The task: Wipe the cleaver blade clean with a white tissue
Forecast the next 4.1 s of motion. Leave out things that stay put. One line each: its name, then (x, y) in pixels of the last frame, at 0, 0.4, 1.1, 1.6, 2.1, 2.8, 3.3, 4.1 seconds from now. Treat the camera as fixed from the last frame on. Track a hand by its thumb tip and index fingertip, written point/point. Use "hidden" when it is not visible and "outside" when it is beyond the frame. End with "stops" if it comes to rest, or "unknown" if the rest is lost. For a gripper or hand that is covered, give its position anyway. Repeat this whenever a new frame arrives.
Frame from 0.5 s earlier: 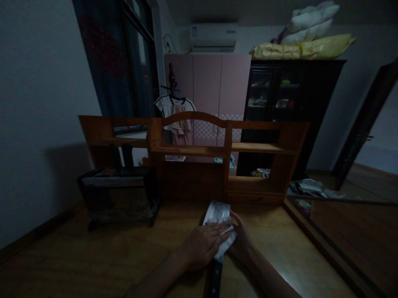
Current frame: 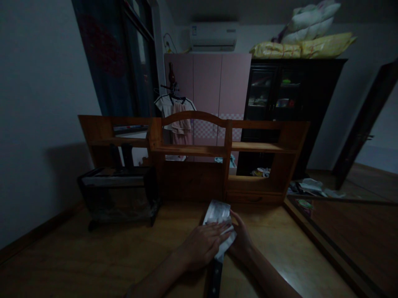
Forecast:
white tissue: (225, 237) (225, 237) (223, 212) (226, 208) (221, 214) (221, 215) (221, 214) (226, 211)
left hand: (222, 244)/(235, 233) (222, 243)/(235, 232) (227, 226)/(234, 211) (231, 220)/(235, 206) (221, 225)/(229, 212) (220, 225)/(228, 214) (220, 225)/(228, 213) (238, 225)/(243, 216)
right hand: (228, 213)/(220, 220) (227, 213)/(221, 219) (234, 211)/(222, 209) (235, 210)/(223, 208) (233, 210)/(221, 209) (231, 210)/(220, 210) (231, 210)/(219, 210) (237, 209)/(231, 208)

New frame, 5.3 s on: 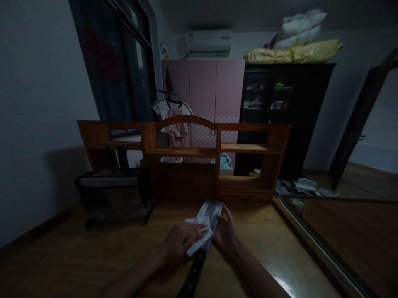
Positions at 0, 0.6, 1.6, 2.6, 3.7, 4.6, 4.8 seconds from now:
white tissue: (199, 233) (194, 235) (192, 239) (214, 204) (206, 207) (213, 212) (209, 205)
left hand: (199, 237)/(211, 234) (189, 217)/(199, 232) (188, 217)/(194, 241) (220, 215)/(224, 203) (206, 214)/(211, 202) (218, 224)/(225, 214) (211, 213)/(217, 201)

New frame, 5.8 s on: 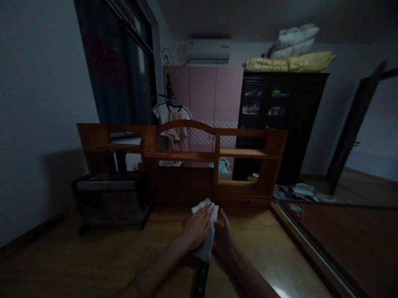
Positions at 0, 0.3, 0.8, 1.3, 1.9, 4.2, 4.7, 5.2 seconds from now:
white tissue: (207, 212) (211, 224) (199, 235) (197, 245) (202, 248) (203, 258) (198, 246) (207, 216)
left hand: (211, 222)/(216, 208) (210, 236)/(222, 222) (196, 246)/(207, 230) (192, 254)/(205, 243) (196, 263)/(212, 246) (201, 258)/(216, 258) (195, 249)/(209, 244) (207, 221)/(217, 214)
right hand: (219, 211)/(208, 210) (219, 210)/(210, 215) (218, 211)/(207, 216) (218, 210)/(208, 216) (217, 211)/(209, 217) (219, 212)/(211, 218) (218, 212)/(209, 218) (218, 212)/(210, 214)

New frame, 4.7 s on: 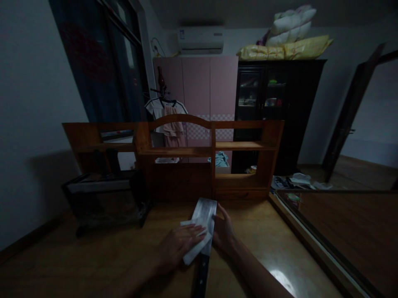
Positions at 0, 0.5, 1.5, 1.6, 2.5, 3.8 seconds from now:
white tissue: (197, 240) (205, 211) (206, 217) (206, 213) (208, 207) (208, 222)
left hand: (194, 243)/(208, 237) (205, 215)/(216, 208) (203, 221)/(214, 214) (205, 218)/(215, 210) (211, 212)/(218, 202) (209, 225)/(218, 215)

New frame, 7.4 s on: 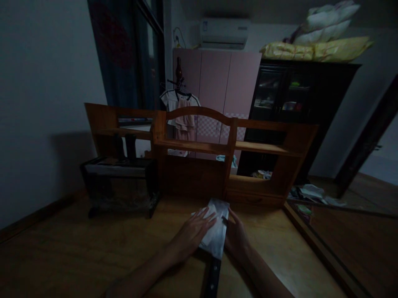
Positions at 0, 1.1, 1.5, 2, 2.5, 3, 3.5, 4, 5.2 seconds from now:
white tissue: (208, 223) (214, 250) (202, 241) (216, 232) (208, 249) (210, 230) (217, 225) (214, 220) (220, 202)
left hand: (209, 231)/(221, 223) (213, 238)/(228, 251) (199, 216)/(206, 245) (216, 238)/(229, 228) (208, 221)/(217, 249) (204, 221)/(218, 228) (218, 241)/(229, 226) (215, 230)/(225, 217) (227, 208)/(229, 197)

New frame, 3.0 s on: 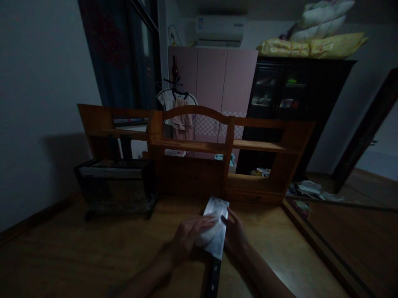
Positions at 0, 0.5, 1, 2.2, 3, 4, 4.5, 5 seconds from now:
white tissue: (208, 230) (216, 224) (213, 220) (218, 201) (215, 209) (212, 236) (216, 250) (203, 233)
left hand: (202, 222)/(217, 228) (216, 241)/(228, 226) (214, 230)/(223, 216) (225, 207)/(228, 196) (218, 222)/(223, 207) (215, 258)/(227, 239) (215, 270)/(228, 248) (199, 254)/(212, 235)

